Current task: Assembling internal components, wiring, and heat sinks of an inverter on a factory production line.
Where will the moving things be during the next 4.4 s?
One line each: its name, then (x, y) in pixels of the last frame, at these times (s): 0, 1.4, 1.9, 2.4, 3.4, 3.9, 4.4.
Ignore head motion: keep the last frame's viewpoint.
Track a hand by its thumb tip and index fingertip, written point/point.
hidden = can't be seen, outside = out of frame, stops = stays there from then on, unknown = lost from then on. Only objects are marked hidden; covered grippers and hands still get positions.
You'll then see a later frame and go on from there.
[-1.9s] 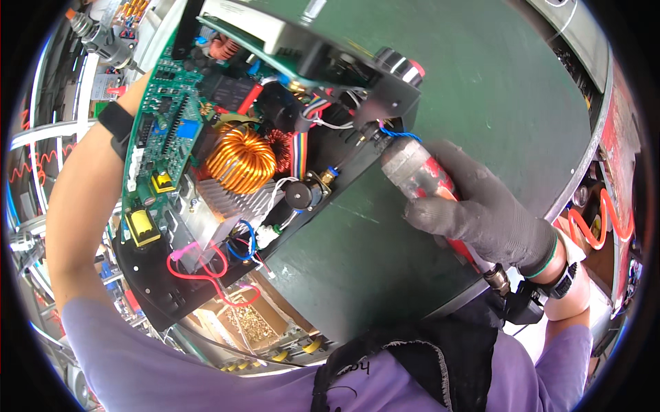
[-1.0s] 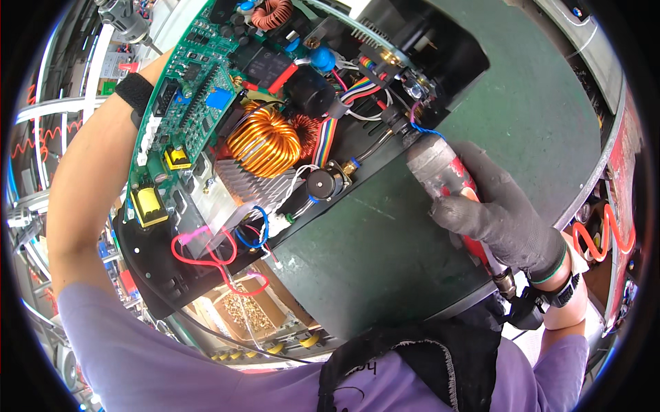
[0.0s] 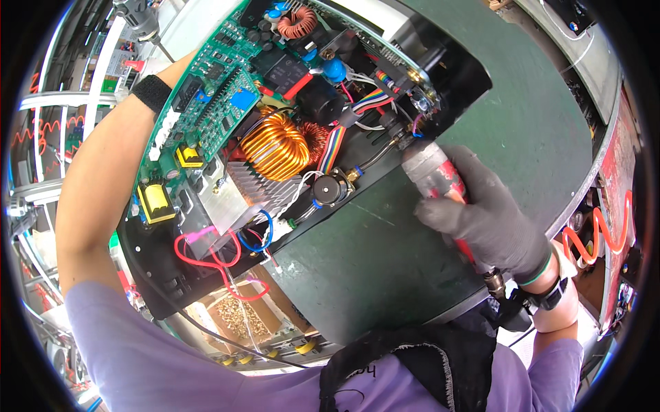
open black inverter chassis with circuit boards: (273, 149) (274, 152) (259, 162) (259, 162) (268, 140) (291, 101) (230, 181)
red and silver pneumatic driver: (452, 206) (449, 199) (451, 209) (456, 233) (624, 191) (628, 201) (631, 211)
dark green work pallet: (438, 177) (438, 177) (438, 177) (438, 177) (438, 177) (399, 172) (392, 184)
left hand: (224, 55)/(239, 46) (240, 45)/(250, 43) (73, 45)/(113, 15) unknown
right hand: (417, 209)/(429, 174) (408, 205)/(432, 163) (402, 182)/(426, 161) (393, 179)/(421, 140) (612, 178)/(624, 165) (501, 143)/(504, 106) (446, 199)/(461, 152)

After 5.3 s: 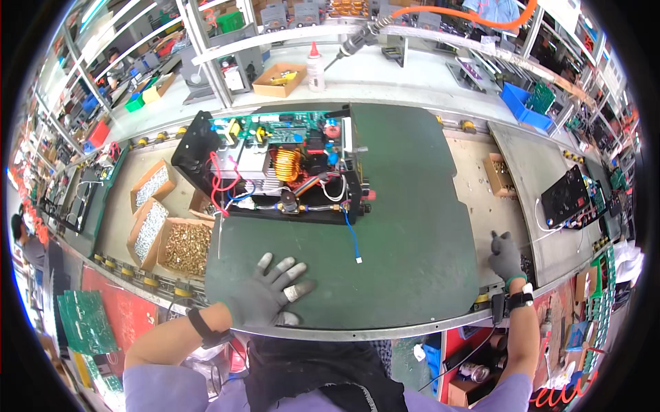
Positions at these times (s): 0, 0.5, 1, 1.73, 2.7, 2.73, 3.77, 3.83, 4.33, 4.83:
teal-handled pliers: (497, 241) (391, 265) (369, 254) (337, 235) (353, 236) (361, 236) (481, 244) stops
left hand: (297, 324)/(310, 283) (363, 277)/(372, 265) (331, 237)/(338, 232) (317, 222)/(317, 205) (315, 223)/(318, 207) (315, 222)/(318, 206) (347, 227)/(345, 194) (346, 228)/(345, 196) (336, 213)/(339, 198) (346, 214)/(341, 205)
right hand: (494, 255)/(493, 247) (379, 269)/(380, 244) (377, 271)/(379, 238) (346, 261)/(326, 236) (371, 255)/(366, 226) (385, 255)/(380, 227) (388, 213)/(390, 193) (380, 214)/(380, 193) (377, 221)/(375, 203) (378, 223)/(375, 204)

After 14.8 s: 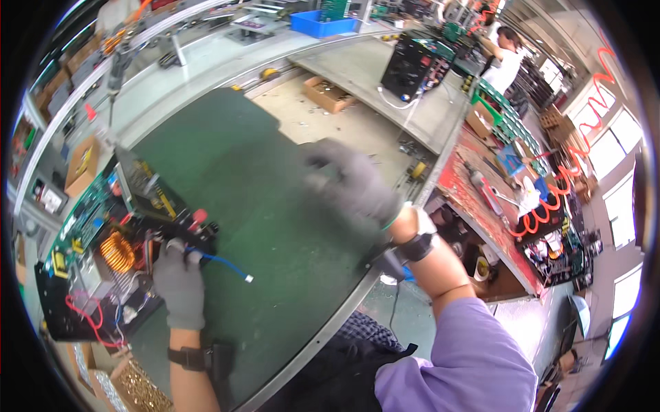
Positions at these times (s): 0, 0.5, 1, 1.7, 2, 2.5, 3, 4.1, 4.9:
silver combination wrench: (505, 198) (505, 198) (509, 195) hidden hidden hidden (122, 357) (146, 315) (202, 340)
left hand: (192, 255)/(182, 244) (184, 256)/(177, 244) (195, 258)/(183, 253) (188, 256)/(187, 253) (195, 248)/(196, 248) (198, 243)/(199, 245) (205, 246)/(197, 245) (115, 178)/(90, 149) (133, 186)/(104, 142)
right hand: (312, 180)/(306, 156) (473, 174)/(478, 171) (503, 198)/(500, 196) (296, 267)/(283, 259) (225, 278)/(206, 273) (228, 271)/(217, 255) (259, 309)/(263, 300) (265, 298)/(272, 291) (288, 347)/(285, 339)

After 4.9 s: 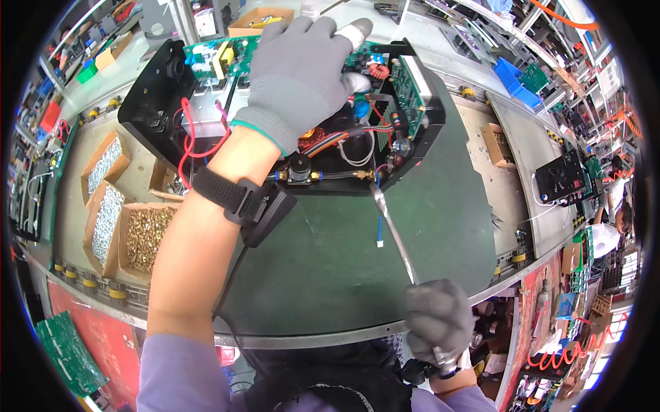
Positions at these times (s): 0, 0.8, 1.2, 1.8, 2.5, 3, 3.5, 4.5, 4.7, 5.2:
open black inverter chassis with circuit boards: (291, 115) (291, 115) (291, 115) (291, 115) (291, 115) (291, 115) (291, 115) (301, 114) stops
red and silver pneumatic driver: (542, 305) (542, 305) (542, 305) (542, 305) (540, 301) (539, 299) (517, 315) (364, 242) (365, 240) (370, 237)
silver combination wrench: (410, 273) (371, 264) (370, 263) (377, 269) (545, 279) hidden hidden hidden hidden hidden
left hand: (354, 78)/(369, 22) (337, 26)/(324, 24) (320, 59)/(342, 28) (358, 157)/(358, 123) (341, 145)/(332, 128) (359, 171)/(353, 145) (332, 246)/(340, 216) (195, 192)/(177, 150) stops
right hand: (402, 319)/(410, 311) (354, 301)/(350, 288) (354, 300)/(351, 288) (358, 304)/(358, 292) (541, 282)/(542, 275) (538, 299)/(545, 295) (522, 299)/(517, 298) (373, 198)/(373, 217) (372, 197)/(375, 213) (382, 191)/(375, 210)

